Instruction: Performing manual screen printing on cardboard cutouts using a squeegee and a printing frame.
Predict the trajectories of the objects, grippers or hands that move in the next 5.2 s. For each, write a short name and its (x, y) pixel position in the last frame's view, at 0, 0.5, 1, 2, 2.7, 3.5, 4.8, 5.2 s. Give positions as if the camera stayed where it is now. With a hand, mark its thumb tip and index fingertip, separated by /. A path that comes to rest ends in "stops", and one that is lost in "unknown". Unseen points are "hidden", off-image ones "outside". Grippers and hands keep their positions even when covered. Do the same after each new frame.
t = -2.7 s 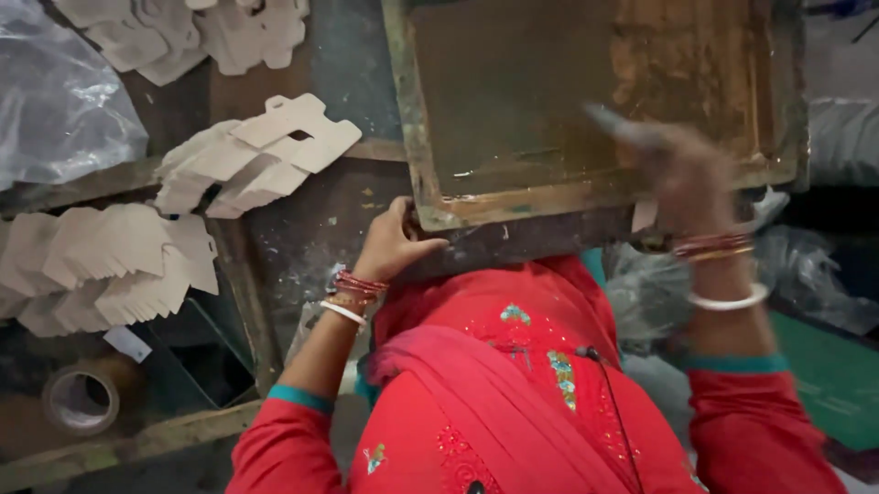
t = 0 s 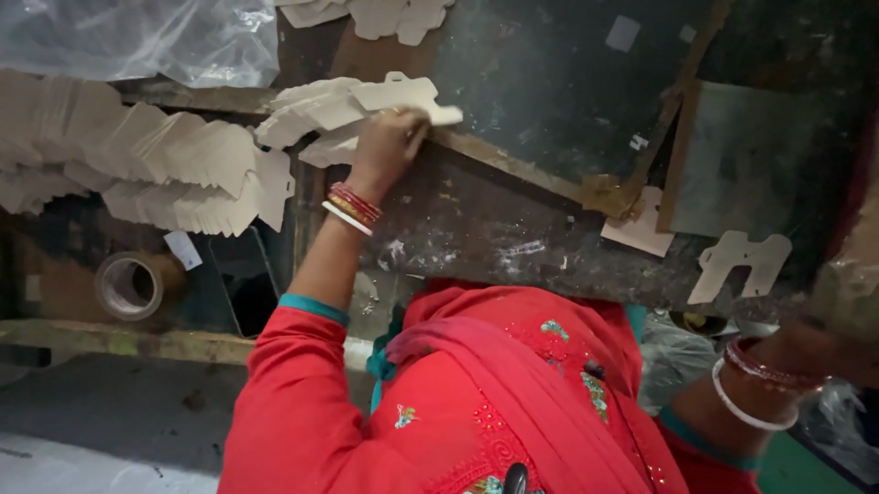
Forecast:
wooden screen printing frame: hidden hidden (829, 207) (816, 183) (846, 191) (690, 137) (695, 137) (765, 142)
squeegee: hidden hidden outside hidden outside (590, 76) (578, 205) hidden
notched cardboard cutout: (405, 99) (572, 119) (579, 136) (591, 137) (574, 136) hidden hidden (384, 7)
left hand: (429, 125)/(429, 116) (588, 149)/(604, 129) (591, 168)/(611, 163) (606, 194)/(631, 172) (576, 172)/(595, 169) (512, 241)/(487, 215) (513, 243)/(479, 224) (554, 168)/(568, 142)

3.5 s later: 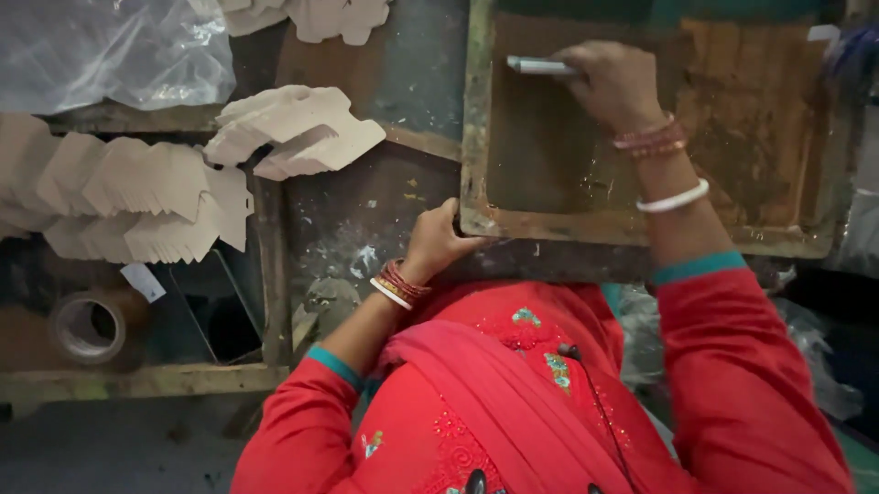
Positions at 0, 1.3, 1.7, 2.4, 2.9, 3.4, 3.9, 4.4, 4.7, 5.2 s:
wooden screen printing frame: (652, 117) (657, 116) (723, 116) (747, 103) (765, 92) (771, 108) (784, 147) (789, 167) (750, 143) (648, 120)
squeegee: (549, 66) (553, 194) hidden hidden hidden hidden outside outside (832, 146) (622, 183)
notched cardboard cutout: (327, 130) (327, 130) (327, 130) (327, 130) (386, 112) (408, 121) (522, 128) (546, 131) (541, 131) hidden
stack of cardboard cutouts: (286, 133) (286, 133) (286, 133) (286, 133) (307, 132) (324, 135) stops
left hand: (492, 237)/(465, 214) (493, 239)/(457, 224) (524, 162)/(535, 134) (340, 101)/(323, 51) (387, 147)/(388, 120) (436, 142)/(431, 138) (541, 163)/(549, 144) (557, 160)/(575, 155) (554, 204)/(565, 197) (478, 240)/(446, 220)
right hand: (564, 75)/(557, 67) (573, 222)/(561, 201) (720, 207)/(772, 210) unknown

